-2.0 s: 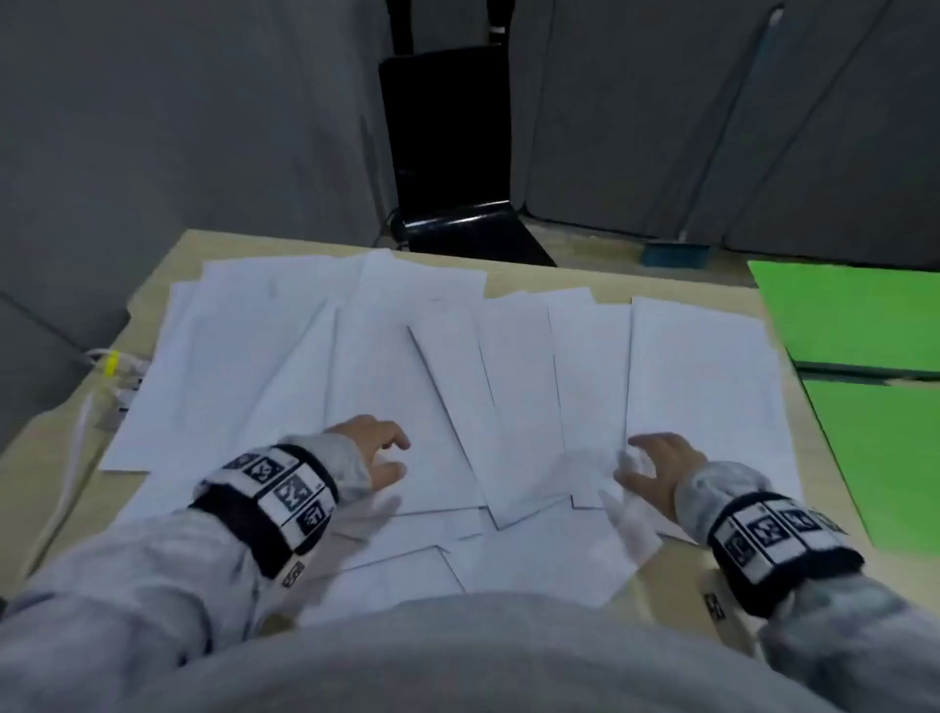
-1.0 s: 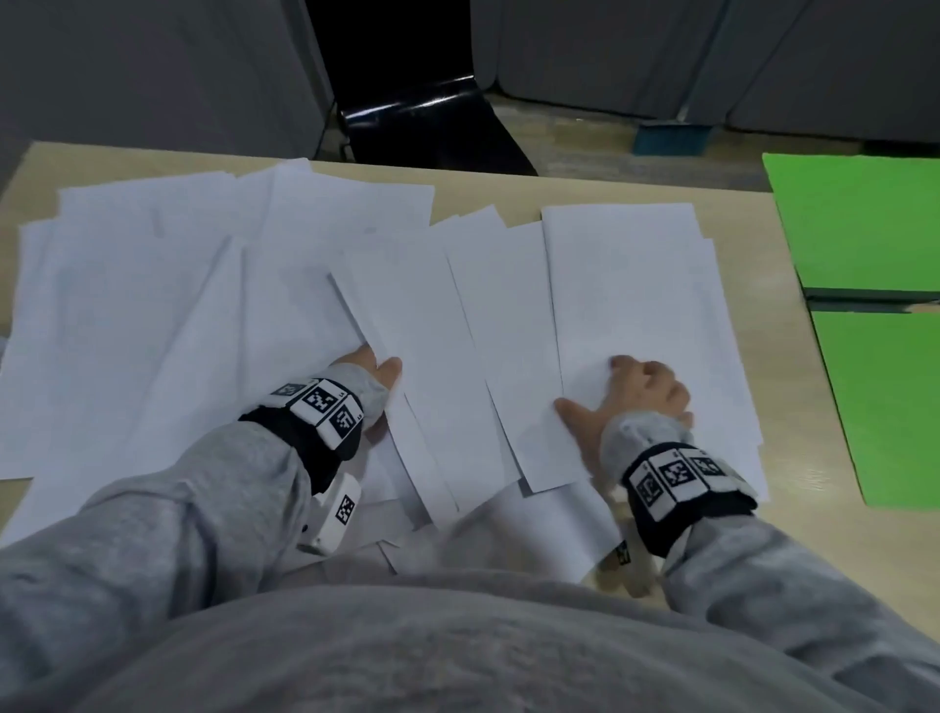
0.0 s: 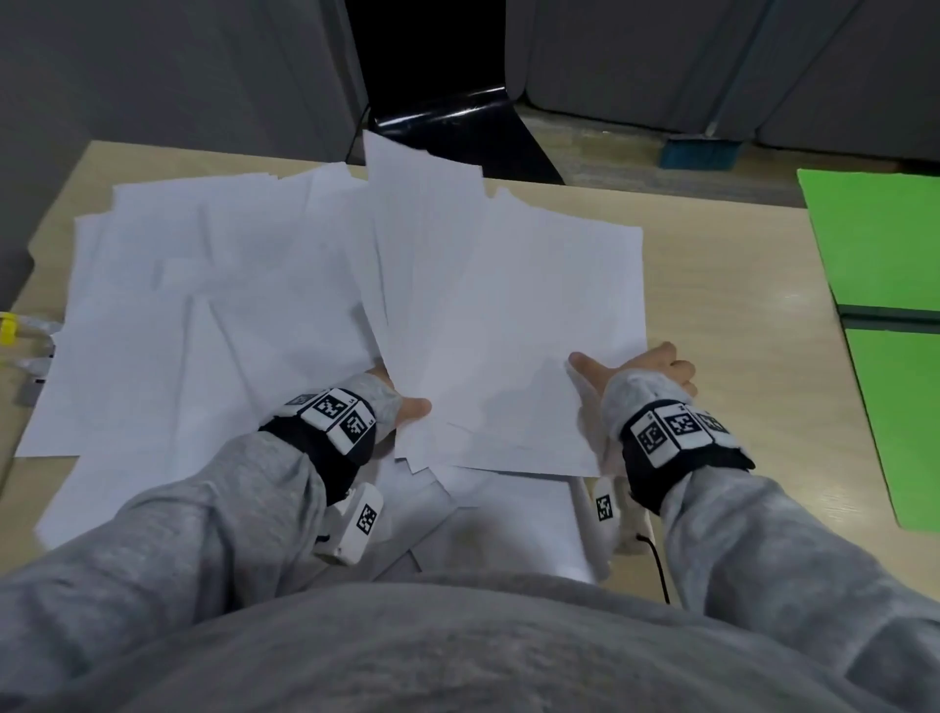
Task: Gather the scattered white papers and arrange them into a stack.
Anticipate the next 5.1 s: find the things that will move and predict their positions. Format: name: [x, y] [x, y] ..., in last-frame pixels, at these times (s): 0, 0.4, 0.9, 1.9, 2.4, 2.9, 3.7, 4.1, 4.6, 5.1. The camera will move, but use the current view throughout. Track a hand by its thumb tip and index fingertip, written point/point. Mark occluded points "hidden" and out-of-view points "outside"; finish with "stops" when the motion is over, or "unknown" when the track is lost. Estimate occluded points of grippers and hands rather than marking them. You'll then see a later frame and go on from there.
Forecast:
stack of white papers: [507, 331] [495, 357] [476, 357] [428, 374] [442, 366] [430, 377] [430, 349] [460, 373] [449, 380] [413, 369]
left hand: [425, 395]/[384, 395] [418, 403]/[391, 401] [414, 400]/[390, 380] [361, 387]/[352, 366] [310, 355]/[309, 339] [258, 382]/[253, 361] [351, 391]/[346, 361] [264, 422]/[214, 382] [187, 449]/[119, 458] [157, 414]/[111, 406]
right hand: [569, 356]/[664, 358] [590, 364]/[595, 349] [555, 378]/[565, 356] [476, 359]/[512, 325] [503, 358]/[518, 341] [497, 355]/[504, 332] [497, 369]/[503, 358] [514, 380]/[530, 353] [520, 396]/[531, 362] [491, 381]/[494, 376]

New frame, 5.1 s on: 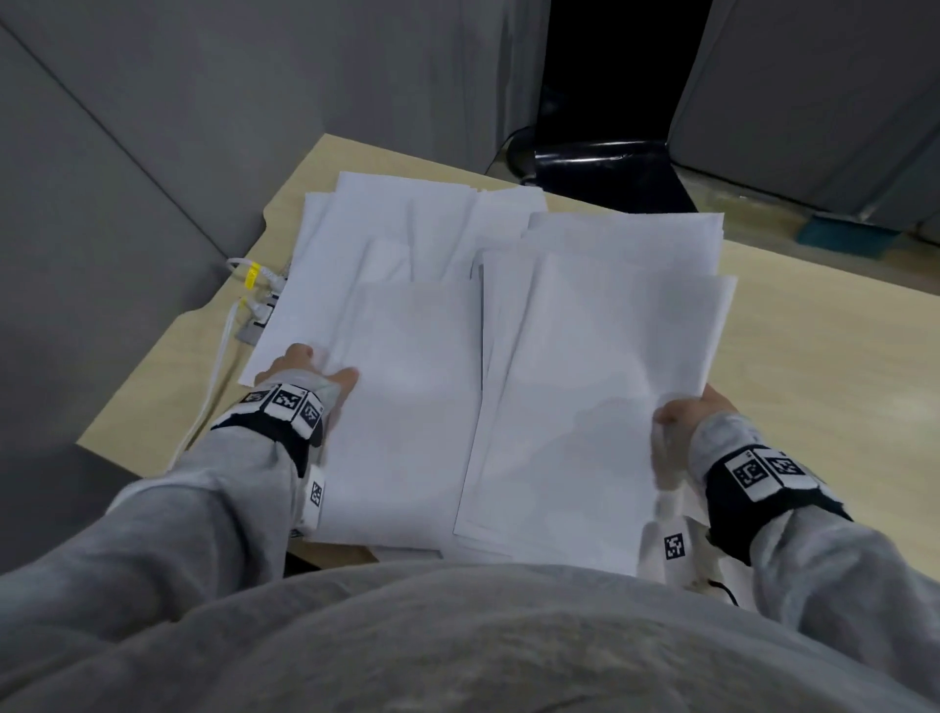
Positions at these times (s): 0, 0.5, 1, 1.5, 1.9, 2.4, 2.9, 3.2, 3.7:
stack of white papers: [576, 390] [527, 372] [487, 365] [475, 376] [470, 356] [474, 357] [467, 346] [467, 349] [476, 336]
left hand: [358, 376]/[313, 359] [353, 361]/[339, 333] [385, 355]/[370, 345] [390, 405]/[391, 364] [376, 389]/[374, 363] [392, 379]/[386, 350] [374, 379]/[374, 358] [374, 388]/[379, 362] [368, 380]/[373, 352]
right hand: [658, 421]/[658, 416] [620, 416]/[609, 402] [551, 416]/[561, 395] [556, 403]/[569, 386] [578, 311]/[588, 338] [526, 384]/[545, 384] [609, 255]/[602, 291] [610, 267]/[614, 281] [614, 250]/[633, 259]

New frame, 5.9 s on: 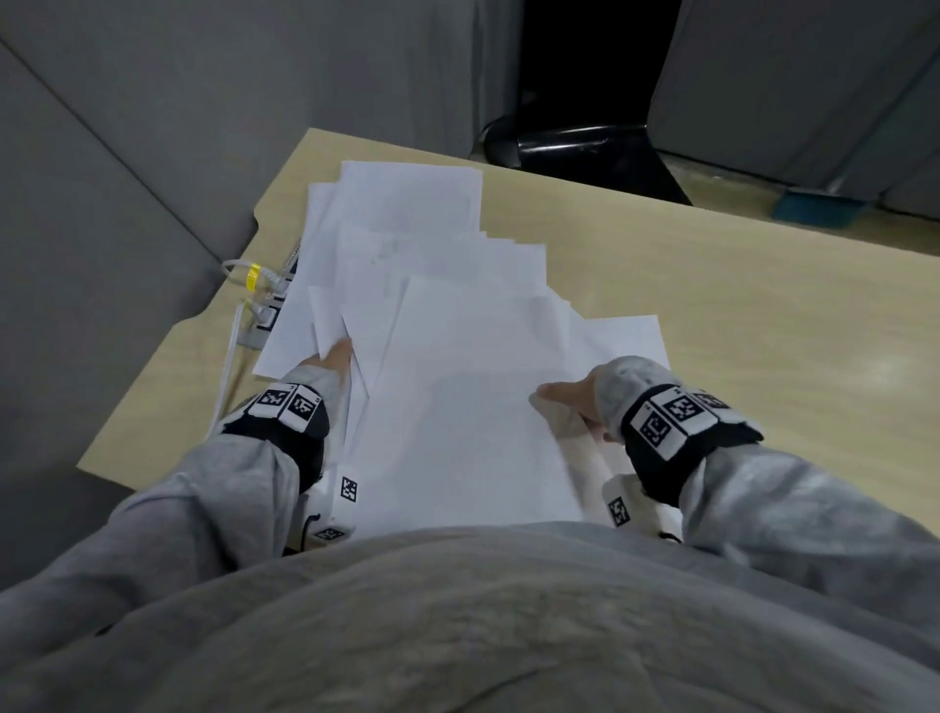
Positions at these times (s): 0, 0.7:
left hand: [351, 346]/[344, 374] [409, 375]/[354, 381]
right hand: [534, 395]/[584, 425] [536, 372]/[585, 367]

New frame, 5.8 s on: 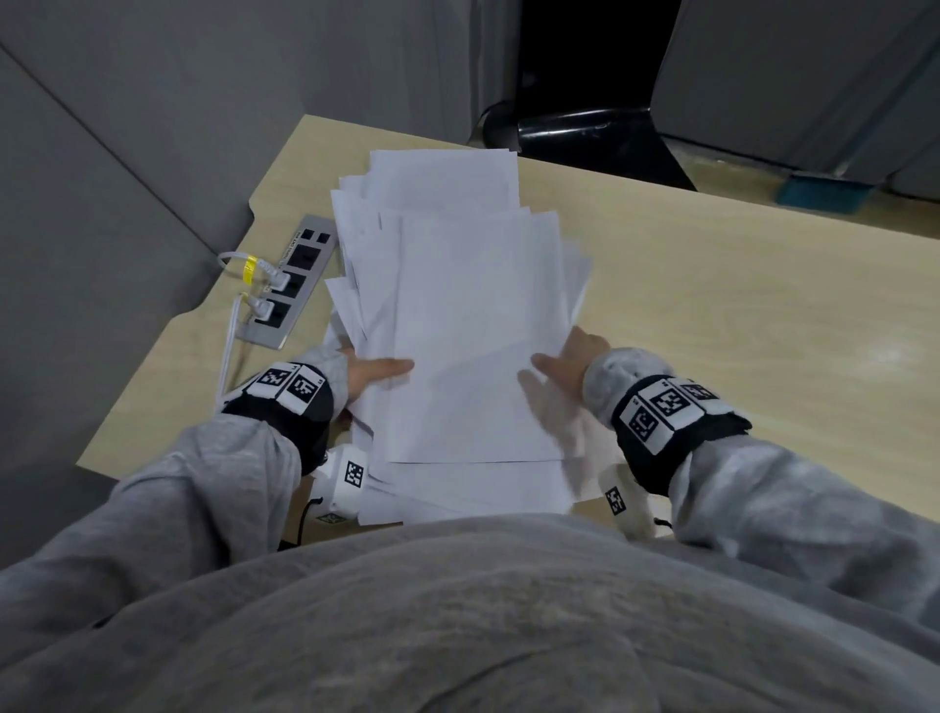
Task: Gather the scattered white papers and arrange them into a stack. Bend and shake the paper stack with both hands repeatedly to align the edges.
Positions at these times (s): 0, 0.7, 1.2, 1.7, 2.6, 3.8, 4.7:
stack of white papers: [467, 345] [484, 250] [510, 137] [503, 150] [500, 179] [491, 212] [524, 215]
left hand: [421, 359]/[374, 367] [409, 341]/[374, 352] [405, 206]/[348, 251] [411, 176]/[356, 199] [387, 183]/[334, 207] [307, 111]/[302, 79] [464, 296]/[392, 194]
right hand: [527, 349]/[575, 343] [553, 313]/[593, 331] [615, 196]/[689, 179] [621, 176]/[627, 188] [616, 148]/[629, 130] [691, 113]/[691, 22] [605, 172]/[651, 123]

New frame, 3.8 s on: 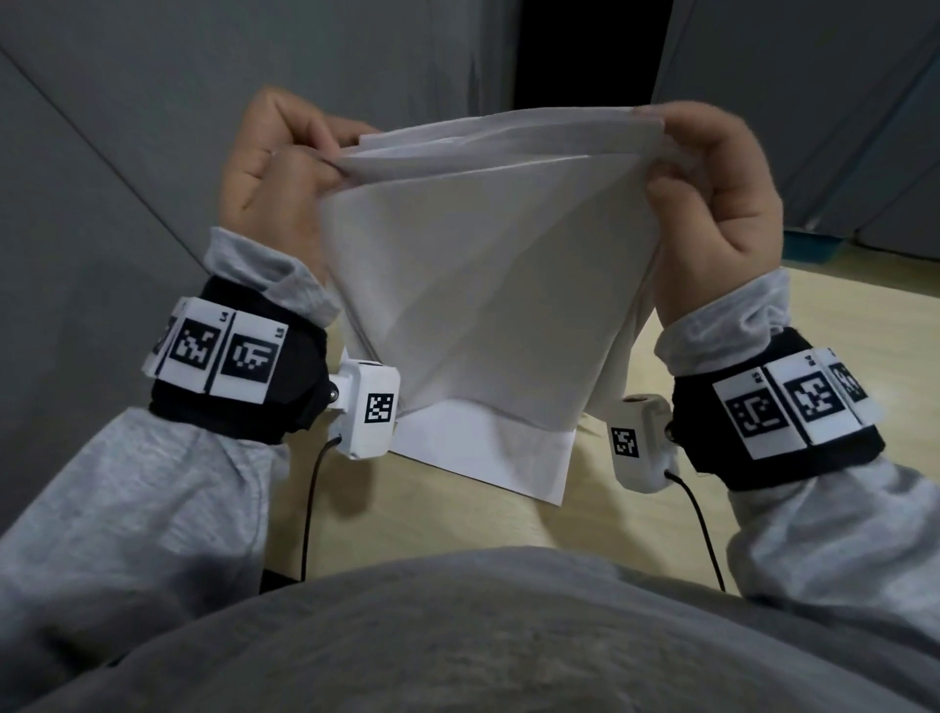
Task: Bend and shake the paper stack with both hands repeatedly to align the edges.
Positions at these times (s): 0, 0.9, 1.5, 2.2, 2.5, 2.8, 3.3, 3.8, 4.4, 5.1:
stack of white papers: [492, 265] [520, 267] [501, 255] [504, 264] [504, 254] [505, 237] [515, 252] [498, 301] [491, 256] [488, 327]
left hand: [341, 182]/[341, 160] [469, 334]/[403, 246] [434, 291]/[381, 268] [445, 301]/[389, 267] [400, 263]/[365, 242] [414, 257]/[371, 255] [420, 227]/[378, 277] [419, 255]/[408, 204] [353, 273]/[344, 265] [379, 320]/[344, 301]
right hand: [656, 188]/[650, 123] [587, 233]/[626, 193] [559, 272]/[567, 252] [572, 270]/[600, 235] [604, 244]/[634, 202] [587, 248]/[600, 244] [620, 223]/[716, 175] [572, 259]/[570, 244] [621, 266]/[628, 257] [611, 322]/[631, 302]

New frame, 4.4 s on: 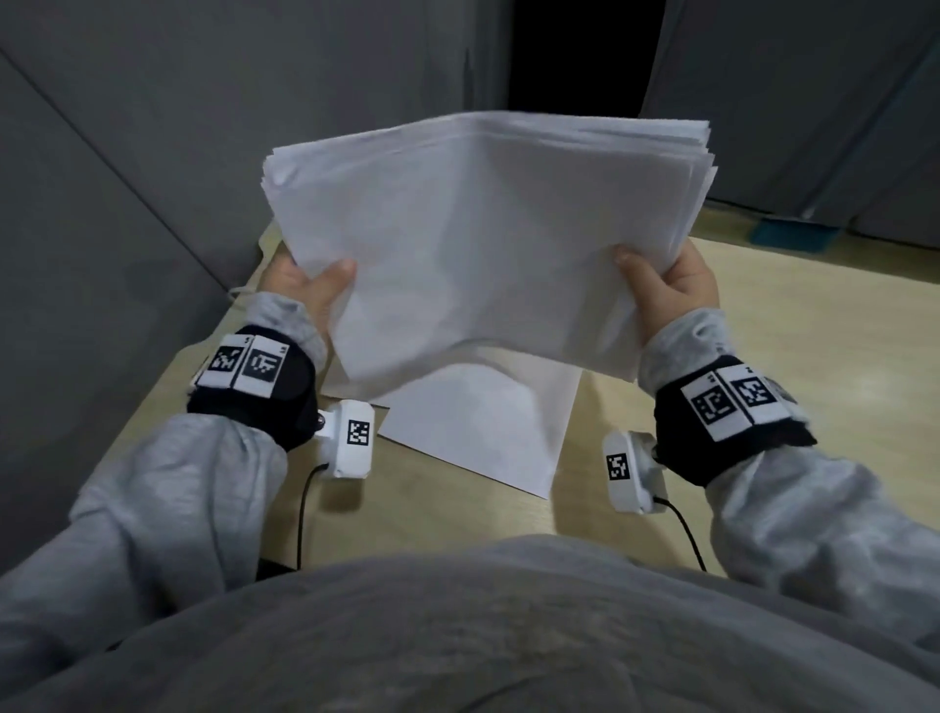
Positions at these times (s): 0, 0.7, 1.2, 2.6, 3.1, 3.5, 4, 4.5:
stack of white papers: [488, 243] [486, 316] [492, 301] [510, 282] [507, 246] [518, 211] [506, 217] [501, 209]
left hand: [349, 261]/[340, 254] [377, 309]/[340, 291] [383, 306]/[328, 301] [417, 241]/[413, 252] [416, 202]/[381, 169] [429, 170]/[404, 139] [408, 182]/[392, 218] [414, 192]/[405, 206]
right hand: [618, 252]/[625, 242] [608, 309]/[629, 289] [604, 313]/[615, 305] [591, 256]/[687, 169] [626, 194]/[596, 169] [634, 170]/[626, 189] [613, 169]/[616, 155] [586, 194]/[593, 199]

